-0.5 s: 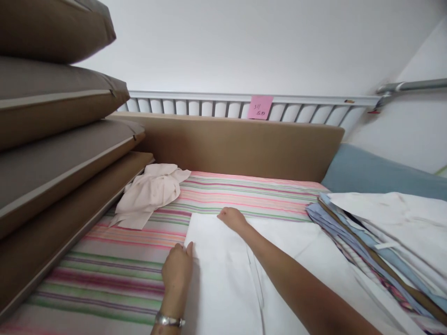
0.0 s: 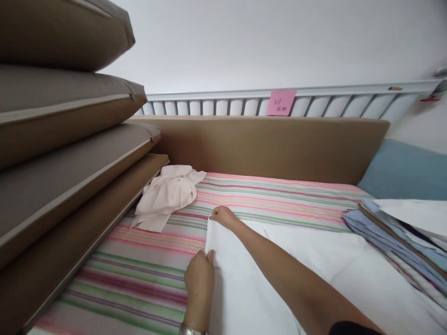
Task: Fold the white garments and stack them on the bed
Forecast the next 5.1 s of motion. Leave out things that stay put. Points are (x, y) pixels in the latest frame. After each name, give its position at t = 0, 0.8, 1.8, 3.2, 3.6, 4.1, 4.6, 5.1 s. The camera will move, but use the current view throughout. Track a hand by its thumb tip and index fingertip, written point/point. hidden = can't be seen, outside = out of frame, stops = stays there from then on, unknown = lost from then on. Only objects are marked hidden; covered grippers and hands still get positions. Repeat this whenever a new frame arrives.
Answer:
white collared shirt: (300, 284) (311, 311) (318, 320) (334, 319) (322, 309) (335, 318) (336, 317) (330, 314)
left hand: (209, 249)/(206, 260) (208, 254)/(202, 271) outside outside outside outside outside outside
right hand: (210, 218)/(212, 218) (262, 234)/(265, 246) outside outside/(280, 326) (278, 329)/(273, 294) (282, 303)/(270, 284) (284, 297)/(268, 279) (284, 300)/(268, 280)

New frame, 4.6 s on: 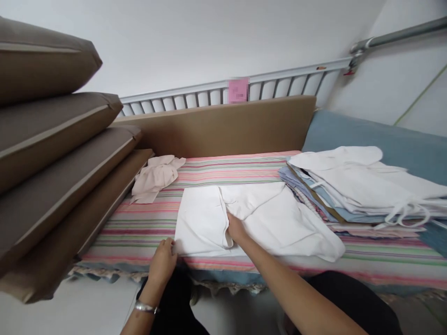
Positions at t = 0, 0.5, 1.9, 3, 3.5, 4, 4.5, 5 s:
white collared shirt: (248, 221) (245, 221) (241, 223) (236, 214) (237, 214) (243, 223) (237, 220) (216, 221)
left hand: (174, 252)/(176, 247) (169, 253)/(172, 255) (223, 253)/(218, 262) unknown
right hand: (224, 220)/(218, 214) (224, 221)/(218, 215) (223, 219)/(218, 214) (204, 211)/(209, 199) (330, 225)/(327, 219) (325, 230)/(321, 232) (312, 211)/(307, 213) (194, 234)/(190, 234)

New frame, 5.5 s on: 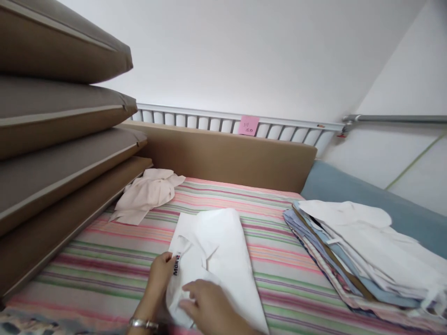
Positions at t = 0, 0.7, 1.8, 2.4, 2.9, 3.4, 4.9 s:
white collared shirt: (213, 265) (213, 272) (246, 280) (245, 276) (242, 276) (241, 275) (266, 267)
left hand: (176, 255)/(177, 262) (177, 266)/(176, 260) (204, 255)/(199, 270) (200, 259)/(196, 264) (200, 249)/(194, 251) (188, 257)/(179, 255) (265, 215)/(256, 213)
right hand: (189, 294)/(186, 284) (234, 228)/(234, 227) (274, 249)/(273, 247) (269, 244)/(272, 248) (261, 236)/(259, 242) (280, 244)/(274, 251) (282, 270)/(277, 272)

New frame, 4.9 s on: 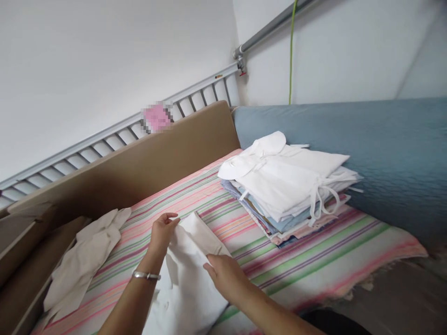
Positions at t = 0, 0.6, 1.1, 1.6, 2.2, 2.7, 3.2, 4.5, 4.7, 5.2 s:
white collared shirt: (190, 274) (190, 274) (183, 282) (188, 289) (188, 289) (184, 293) (185, 289) (181, 292) (182, 296) (181, 297)
left hand: (180, 217)/(178, 216) (200, 217)/(201, 217) (188, 249)/(189, 238) outside/(162, 311) (143, 286)/(149, 285) (138, 287)/(138, 288) (134, 296)/(139, 300) outside outside outside
right hand: (207, 264)/(207, 267) (222, 259)/(223, 259) (203, 272)/(196, 252) (204, 274)/(204, 252) (207, 271)/(207, 250) (207, 271)/(208, 250) (207, 270)/(208, 250) (230, 275)/(228, 259) (236, 278)/(232, 262) (236, 269)/(233, 260)

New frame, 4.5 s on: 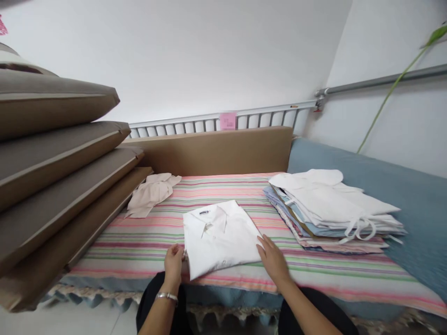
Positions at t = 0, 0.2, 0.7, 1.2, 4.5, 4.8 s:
white collared shirt: (221, 237) (221, 240) (222, 239) (214, 240) (208, 245) (207, 250)
left hand: (184, 248)/(181, 245) (185, 249)/(182, 248) (188, 256)/(187, 263) (178, 235)/(179, 233) (164, 264)/(163, 268) (150, 264)/(146, 261)
right hand: (259, 246)/(258, 239) (263, 250)/(259, 242) (265, 244)/(262, 241) (248, 267)/(243, 265) (265, 254)/(263, 256) (261, 244)/(260, 239)

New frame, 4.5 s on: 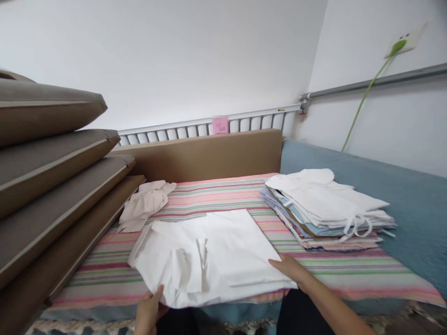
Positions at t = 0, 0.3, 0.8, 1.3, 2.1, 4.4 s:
white collared shirt: (210, 258) (210, 263) (214, 264) (215, 262) (206, 263) (189, 256)
left hand: (162, 285)/(161, 289) (147, 287)/(142, 283) (192, 283)/(190, 267) (142, 241)/(140, 248) (164, 235)/(162, 240) (154, 252)/(153, 249)
right hand: (269, 262)/(268, 263) (264, 251)/(263, 246) (225, 249)/(219, 241) (223, 253)/(220, 243) (222, 246)/(217, 239) (225, 234)/(218, 226)

